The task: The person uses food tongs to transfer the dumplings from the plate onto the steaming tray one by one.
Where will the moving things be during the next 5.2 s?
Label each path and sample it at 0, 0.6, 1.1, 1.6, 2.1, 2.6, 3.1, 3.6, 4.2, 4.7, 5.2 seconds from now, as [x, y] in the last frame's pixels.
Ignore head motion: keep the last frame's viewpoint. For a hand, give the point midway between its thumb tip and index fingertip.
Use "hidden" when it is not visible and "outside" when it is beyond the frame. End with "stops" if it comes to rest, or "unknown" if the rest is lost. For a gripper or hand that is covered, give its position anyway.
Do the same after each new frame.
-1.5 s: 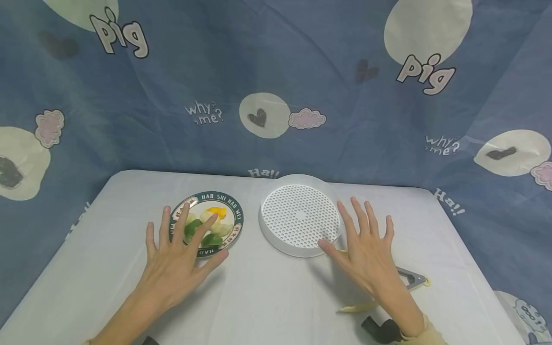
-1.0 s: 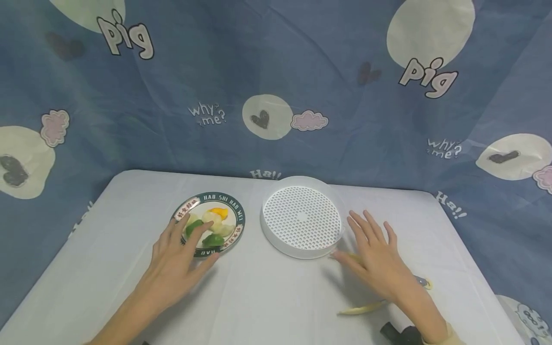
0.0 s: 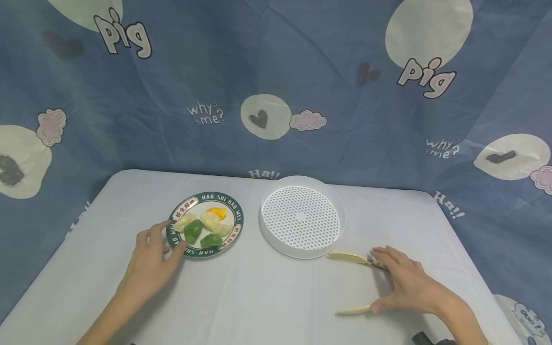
metal tongs with yellow tips: [379, 284] [379, 283] [378, 284] [382, 295] [371, 293] [352, 290] [325, 275] [291, 261] [264, 255] [256, 253] [252, 248]
right hand: [360, 277] [364, 285] [362, 286] [369, 295] [366, 297] [340, 293] [313, 275] [285, 263] [260, 256] [253, 256] [249, 250]

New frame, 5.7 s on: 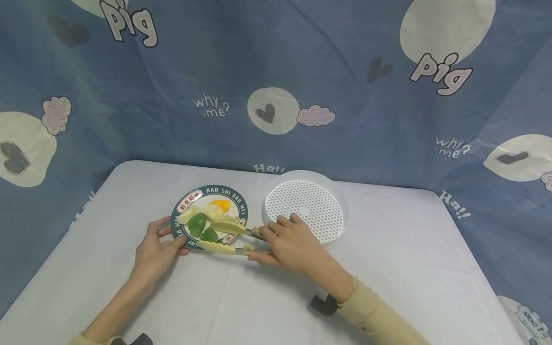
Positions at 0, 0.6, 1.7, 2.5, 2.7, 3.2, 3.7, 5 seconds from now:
metal tongs with yellow tips: [251, 242] [250, 242] [262, 233] [286, 219] [292, 217] [306, 213] [308, 214] [287, 220]
green dumpling: [210, 235] [211, 230] [225, 218] [252, 200] [258, 197] [274, 192] [277, 193] [271, 203]
right hand: [248, 245] [245, 243] [261, 236] [285, 225] [291, 223] [304, 219] [306, 220] [286, 226]

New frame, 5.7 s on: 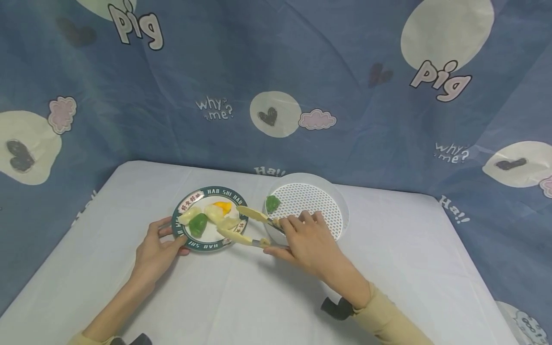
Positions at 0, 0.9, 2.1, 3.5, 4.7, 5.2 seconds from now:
metal tongs with yellow tips: [267, 234] [261, 234] [258, 234] [281, 220] [314, 205] [316, 205]
white dumpling: [229, 222] [229, 222] [229, 223] [251, 206] [286, 190] [288, 190]
right hand: [268, 241] [260, 240] [256, 236] [279, 225] [313, 213] [316, 214]

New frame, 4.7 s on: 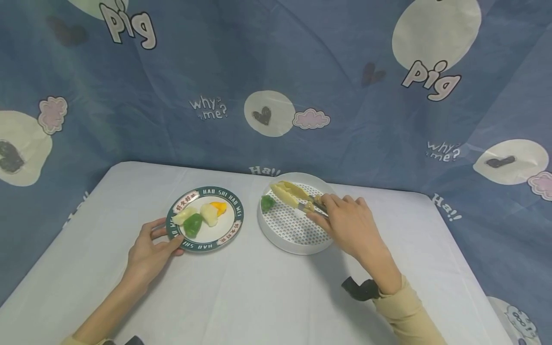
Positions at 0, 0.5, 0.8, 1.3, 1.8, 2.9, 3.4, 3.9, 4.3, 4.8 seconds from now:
metal tongs with yellow tips: [309, 204] [310, 204] [311, 204] [307, 206] [287, 211] [250, 225] [242, 227] [239, 228] stops
right hand: [308, 211] [310, 213] [311, 212] [305, 215] [284, 218] [250, 232] [243, 235] [240, 235] [238, 236] [233, 234]

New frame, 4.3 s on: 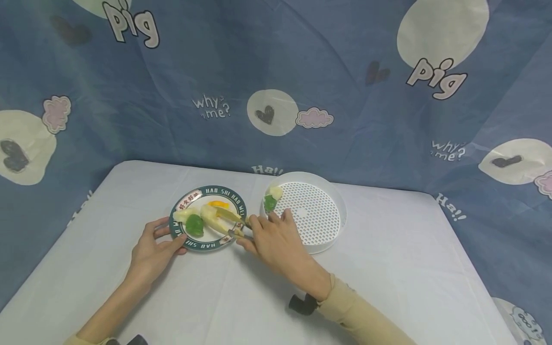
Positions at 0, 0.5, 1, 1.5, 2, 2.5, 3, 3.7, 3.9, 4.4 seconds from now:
metal tongs with yellow tips: [241, 228] [238, 228] [238, 228] [242, 226] [253, 220] [265, 213] [283, 208] [312, 201] [315, 200] [316, 201]
white dumpling: [209, 214] [209, 213] [209, 213] [212, 210] [222, 204] [238, 196] [259, 188] [289, 180] [294, 179] [294, 181]
right hand: [241, 235] [236, 234] [237, 234] [241, 233] [251, 228] [266, 222] [280, 214] [309, 209] [313, 209] [314, 211]

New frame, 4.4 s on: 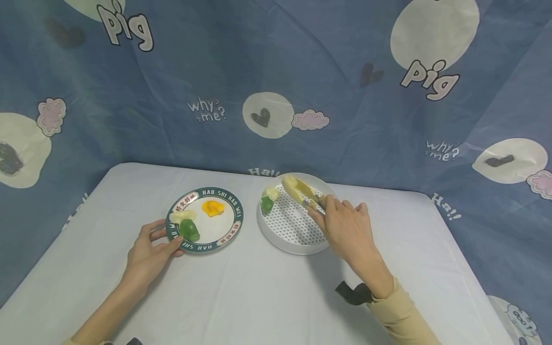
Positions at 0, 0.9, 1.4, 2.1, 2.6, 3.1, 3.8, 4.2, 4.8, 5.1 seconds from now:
metal tongs with yellow tips: [312, 202] [291, 206] [269, 210] [247, 218] [236, 218] [234, 221] [235, 222] [236, 221] [237, 219] [243, 215]
white dumpling: [290, 182] hidden hidden [319, 214] stops
right hand: [310, 212] [287, 211] [265, 215] [246, 226] [235, 224] [234, 228] [235, 231] [235, 228] [236, 226] [241, 222]

